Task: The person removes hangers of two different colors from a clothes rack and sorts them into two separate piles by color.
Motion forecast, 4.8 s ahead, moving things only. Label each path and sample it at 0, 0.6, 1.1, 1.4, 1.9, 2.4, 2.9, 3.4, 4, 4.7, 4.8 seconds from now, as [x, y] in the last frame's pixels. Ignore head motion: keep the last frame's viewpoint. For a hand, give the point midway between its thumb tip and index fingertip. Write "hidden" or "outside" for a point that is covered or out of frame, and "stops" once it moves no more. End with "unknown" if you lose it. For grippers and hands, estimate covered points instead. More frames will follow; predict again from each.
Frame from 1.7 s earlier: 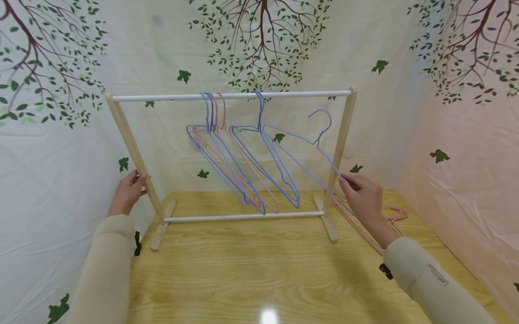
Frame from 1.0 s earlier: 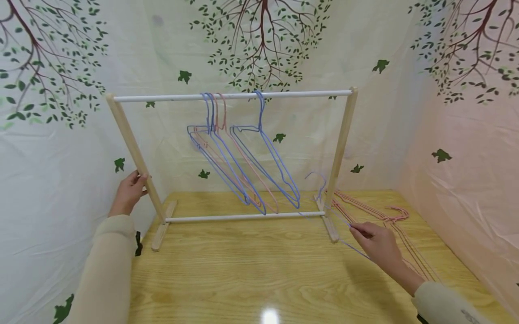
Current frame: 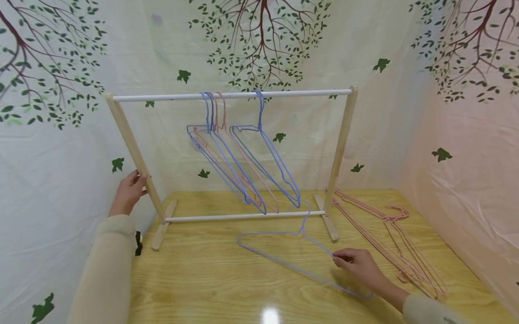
right hand: [333, 258] [331, 255] [330, 244] [327, 220] [313, 182] [290, 159] [280, 155] [284, 154] [291, 152] stops

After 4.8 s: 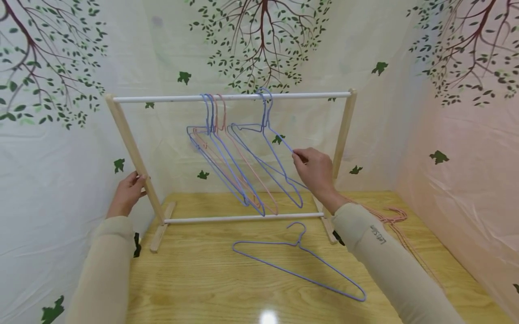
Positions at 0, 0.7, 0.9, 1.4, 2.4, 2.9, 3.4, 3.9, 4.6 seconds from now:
blue wire hanger: [271, 150] [273, 149] [274, 150] [280, 150] [283, 149] [285, 151] [286, 152] [286, 152] [281, 150]
blue notched wire hanger: [264, 156] [269, 153] [270, 153] [276, 153] [282, 152] [284, 154] [285, 155] [284, 155] [279, 154]
right hand: [293, 153] [297, 154] [298, 155] [303, 157] [307, 158] [309, 157] [306, 156] [302, 162] [300, 159]

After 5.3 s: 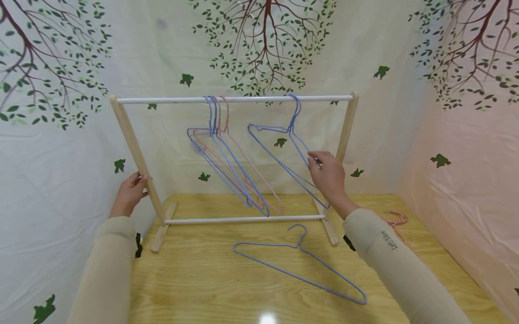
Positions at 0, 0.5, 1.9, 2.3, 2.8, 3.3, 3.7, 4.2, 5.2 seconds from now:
blue wire hanger: [289, 155] [292, 155] [289, 149] [291, 149] [297, 153] [301, 161] [306, 168] [313, 178] [334, 232]
blue notched wire hanger: [287, 157] [298, 159] stops
right hand: [309, 156] [313, 156] [315, 158] [315, 160] [316, 167] [317, 177] [322, 179] [329, 189] [349, 231]

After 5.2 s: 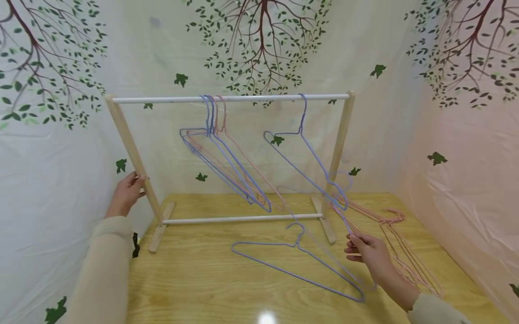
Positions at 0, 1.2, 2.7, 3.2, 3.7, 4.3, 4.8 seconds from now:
blue wire hanger: [334, 238] [304, 264] stops
blue notched wire hanger: [303, 157] [303, 157] [302, 156] [309, 148] [319, 179] [317, 239] [307, 261]
right hand: [349, 236] [332, 253] [325, 157] [336, 153] [349, 186] [347, 244] [332, 263]

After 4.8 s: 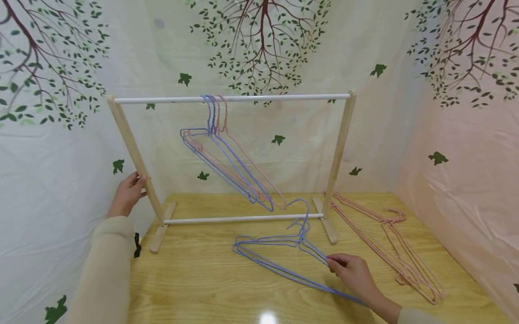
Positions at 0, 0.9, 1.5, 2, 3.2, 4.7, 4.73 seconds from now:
pink wire hanger: [234, 157] [234, 157] [234, 157] [234, 157] [241, 151] [331, 161] [334, 163]
right hand: [328, 260] [323, 237] [282, 176] [254, 163] [265, 160] [368, 187] [372, 189]

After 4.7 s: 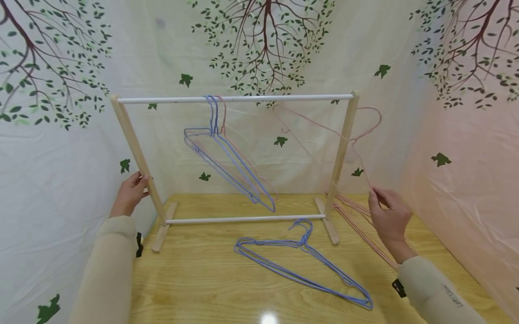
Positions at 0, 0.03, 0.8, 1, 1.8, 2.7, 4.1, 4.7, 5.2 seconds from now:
pink wire hanger: [334, 162] [337, 164] [425, 178] [422, 184] [393, 244] [388, 244] stops
right hand: [373, 189] [376, 190] [458, 217] [457, 220] [412, 240] [380, 213] [255, 173] [253, 168] [266, 161]

